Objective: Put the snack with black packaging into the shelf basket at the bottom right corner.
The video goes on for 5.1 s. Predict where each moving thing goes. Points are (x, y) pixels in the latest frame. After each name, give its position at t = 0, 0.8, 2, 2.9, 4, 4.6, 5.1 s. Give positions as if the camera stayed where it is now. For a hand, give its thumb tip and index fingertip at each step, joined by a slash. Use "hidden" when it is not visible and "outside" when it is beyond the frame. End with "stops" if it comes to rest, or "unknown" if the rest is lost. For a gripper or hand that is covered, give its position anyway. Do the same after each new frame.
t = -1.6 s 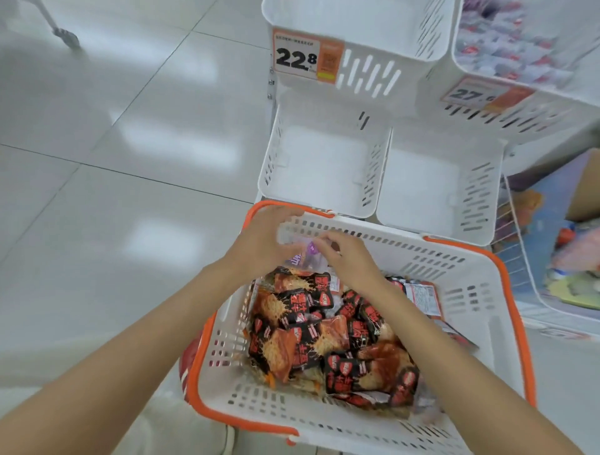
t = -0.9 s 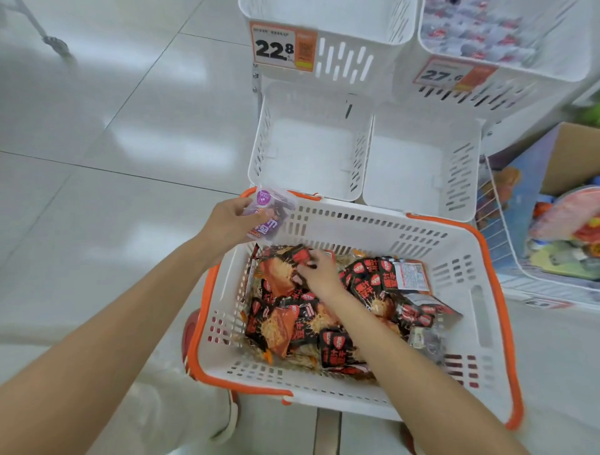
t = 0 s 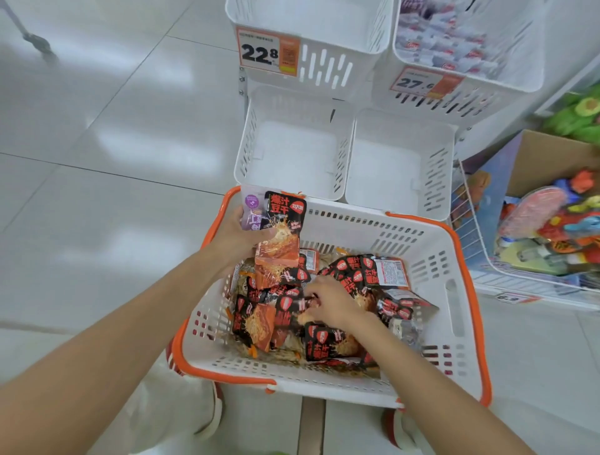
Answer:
purple snack packet: (253, 210) (313, 174) (332, 160) (387, 144) (484, 20) (477, 19) hidden
black and orange snack packet: (280, 228) (350, 195) (361, 198) (365, 202) stops
left hand: (282, 233)/(272, 205) (335, 207)/(322, 176) (336, 169)/(337, 155) (382, 160)/(376, 149) (446, 50)/(446, 21) (449, 48)/(446, 17) (397, 163)/(389, 154)
right hand: (303, 314)/(305, 301) (354, 199)/(368, 184) (364, 205)/(363, 204) (388, 142)/(386, 135) (502, 26)/(482, 21) (472, 20)/(479, 5) (425, 169)/(423, 166)

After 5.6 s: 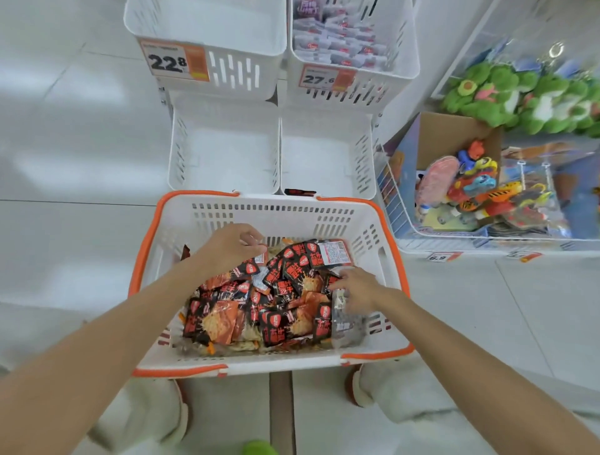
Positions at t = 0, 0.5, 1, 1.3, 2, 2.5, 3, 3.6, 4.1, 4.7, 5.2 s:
clear packet of dark snacks: (345, 314) (290, 219) (230, 232) (216, 232) (230, 175) (238, 148) (237, 144) (201, 149) (216, 155) (198, 191) (203, 185)
black and orange snack packet: hidden hidden (300, 296) (287, 259) (286, 174) (300, 188) stops
left hand: (266, 248)/(263, 242) (263, 225)/(252, 226) (230, 231)/(223, 223) (220, 217)/(216, 216) (238, 176)/(229, 169) (237, 154)/(233, 142) (234, 149)/(232, 138) (193, 153)/(186, 151) (176, 154)/(165, 144) (168, 179)/(172, 164) (200, 169)/(200, 161)
right hand: (346, 307)/(330, 289) (304, 217)/(306, 212) (313, 305)/(316, 305) (293, 230)/(295, 230) (304, 173)/(307, 168) (315, 186)/(303, 188) (247, 137)/(245, 140) (217, 160)/(214, 144) (224, 157)/(224, 159) (199, 193)/(195, 191) (238, 169)/(229, 167)

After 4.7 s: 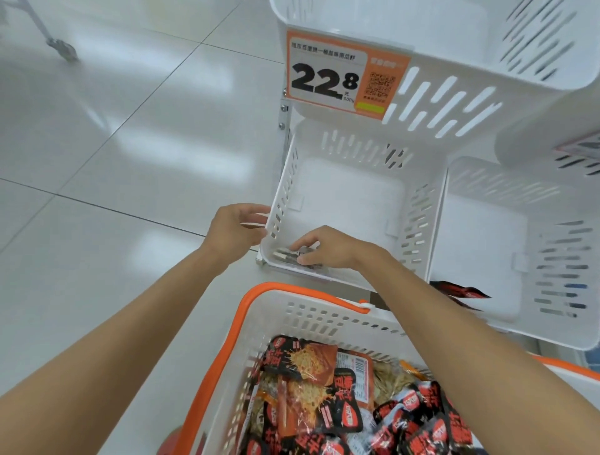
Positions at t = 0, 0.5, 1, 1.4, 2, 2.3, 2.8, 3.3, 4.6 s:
clear packet of dark snacks: (296, 257) (309, 259) stops
bunch of black and orange snack packets: (319, 405) (319, 405) (319, 405) (317, 407) (349, 400) (380, 423) (359, 409) (441, 398) (447, 274)
left hand: (262, 235)/(271, 214) (321, 261)/(325, 245) (314, 376)/(318, 352) (345, 382)/(353, 352) (371, 412)/(357, 378) (424, 434)/(400, 381) (370, 421)/(355, 377) (490, 411)/(474, 386) (430, 262)/(419, 238)
right hand: (297, 261)/(290, 252) (392, 281)/(377, 277) (333, 398)/(364, 356) (336, 424)/(352, 368) outside/(412, 401) (440, 422)/(439, 426) outside (447, 378)/(452, 354) (439, 280)/(429, 256)

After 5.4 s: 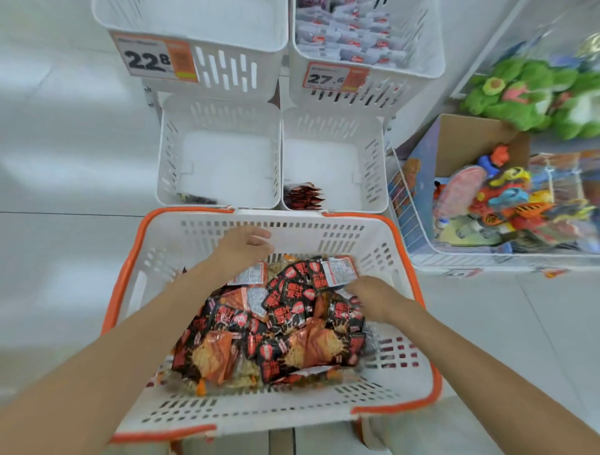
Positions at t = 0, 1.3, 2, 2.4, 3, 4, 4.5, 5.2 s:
bunch of black and orange snack packets: hidden (242, 255) (233, 249) (276, 229) (335, 161) (300, 184) stops
left hand: (272, 248)/(271, 239) (249, 248)/(244, 251) (231, 248)/(232, 233) (282, 241)/(264, 216) (305, 183)/(291, 159) (285, 191)/(278, 175) (269, 229)/(266, 218) (259, 295)/(258, 280)
right hand: (358, 307)/(349, 297) (285, 248)/(281, 244) (287, 262)/(288, 259) (293, 207)/(301, 182) (340, 167)/(340, 158) (295, 194)/(299, 172) (308, 248)/(310, 221) (281, 259)/(274, 249)

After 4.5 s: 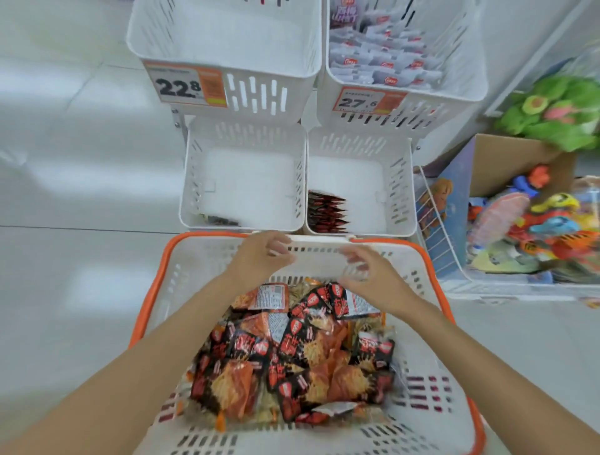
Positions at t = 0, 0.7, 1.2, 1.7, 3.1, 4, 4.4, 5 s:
bunch of black and orange snack packets: hidden (290, 309) (241, 300) (259, 294) (325, 236) (323, 191) stops
left hand: (295, 257)/(292, 245) (283, 328)/(282, 310) (241, 324)/(239, 302) (282, 311)/(267, 292) (328, 251)/(327, 221) (320, 189)/(303, 167) (316, 186)/(302, 168) (319, 207)/(311, 197)
right hand: (336, 278)/(337, 249) (308, 291)/(300, 279) (300, 353)/(300, 321) (295, 272)/(291, 275) (336, 249)/(326, 236) (329, 204)/(322, 188) (323, 200)/(316, 187) (343, 204)/(342, 182)

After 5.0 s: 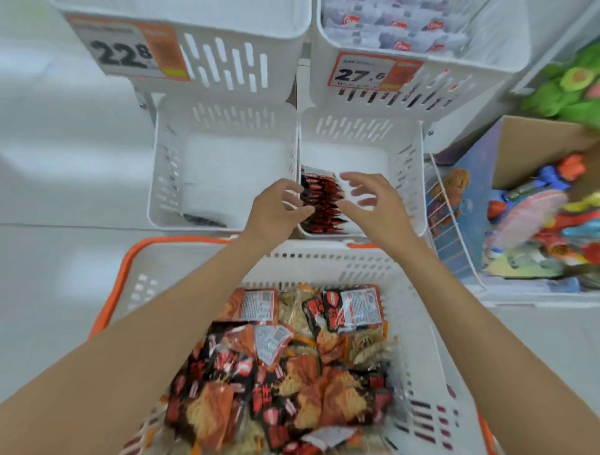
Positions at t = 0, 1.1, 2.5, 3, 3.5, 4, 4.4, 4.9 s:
bunch of black and orange snack packets: hidden (223, 328) (203, 331) (259, 308) (312, 251) (356, 156) (324, 170) (322, 168)
left hand: (311, 206)/(302, 193) (217, 332)/(209, 317) (207, 325)/(208, 301) (232, 300)/(229, 271) (323, 245)/(317, 215) (317, 180)/(292, 154) (311, 184)/(294, 156) (311, 185)/(294, 156)
right hand: (340, 202)/(340, 176) (265, 315)/(251, 332) (283, 398)/(276, 374) (282, 285)/(275, 278) (321, 265)/(311, 250) (352, 170)/(363, 156) (329, 187)/(329, 157) (327, 180)/(327, 167)

